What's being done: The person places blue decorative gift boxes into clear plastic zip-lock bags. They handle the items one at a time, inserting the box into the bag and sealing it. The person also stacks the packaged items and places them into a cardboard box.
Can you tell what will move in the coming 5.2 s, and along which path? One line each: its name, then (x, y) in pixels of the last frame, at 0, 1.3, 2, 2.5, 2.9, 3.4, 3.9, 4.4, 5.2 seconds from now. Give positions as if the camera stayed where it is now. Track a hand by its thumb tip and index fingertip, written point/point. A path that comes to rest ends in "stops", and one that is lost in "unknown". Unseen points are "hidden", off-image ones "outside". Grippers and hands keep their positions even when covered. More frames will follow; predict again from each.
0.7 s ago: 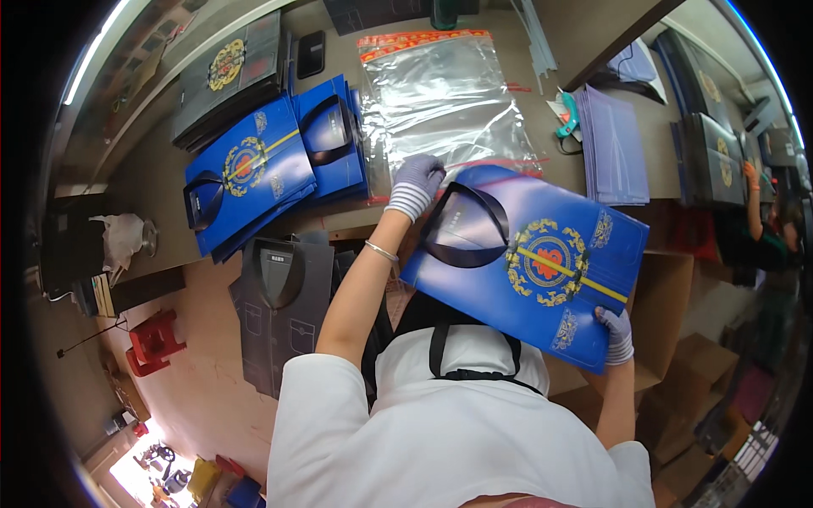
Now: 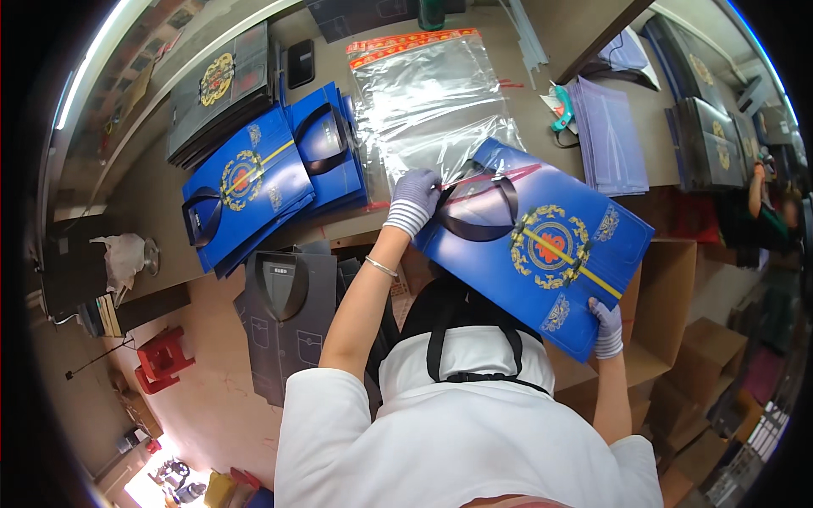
blue decorative gift box with gold emblem: (533, 248) (529, 237) (530, 221) (487, 204) (485, 194) (489, 146) (483, 103) (479, 110) (485, 132)
clear plastic bag with orange header: (434, 117) (435, 122) (444, 128) (446, 119) (456, 133) (486, 143) (479, 101) (476, 107) (482, 131)
lavender printed paper sheet: (611, 136) (611, 136) (611, 136) (611, 136) (611, 136) (611, 136) (611, 136) (613, 145) (488, 157)
left hand: (437, 189)/(437, 183) (411, 204)/(408, 199) (442, 214)/(442, 214) (421, 175)/(414, 182) (428, 206)/(426, 206) (449, 229)/(453, 227) (451, 170)/(455, 162) (486, 188)/(483, 180) (500, 190)/(500, 185)
right hand: (592, 300)/(591, 287) (574, 305)/(572, 296) (555, 293)/(554, 287) (548, 168)/(546, 169) (539, 156)/(540, 158) (567, 182)/(562, 184) (522, 168)/(508, 149) (617, 190)/(606, 213) (519, 210)/(513, 210)

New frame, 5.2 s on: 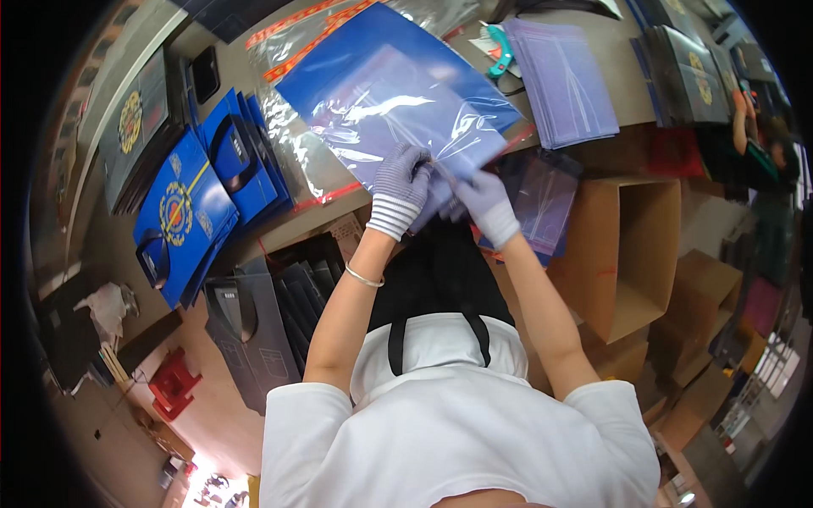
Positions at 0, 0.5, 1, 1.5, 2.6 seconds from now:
blue decorative gift box with gold emblem: (396, 102) (384, 133) (376, 139) (363, 125) (614, 226)
clear plastic bag with orange header: (393, 102) (385, 135) (372, 144) (363, 125) (608, 222)
lavender printed paper sheet: (406, 130) (361, 131) (359, 134) (355, 127) (615, 224)
left hand: (426, 165)/(425, 159) (364, 231)/(377, 230) (348, 224)/(355, 224) (324, 205)/(351, 189) (303, 204)/(313, 188)
right hand: (457, 180)/(451, 181) (411, 222)/(407, 212) (533, 173)/(537, 162) (412, 211)/(402, 205) (665, 254)/(660, 237)

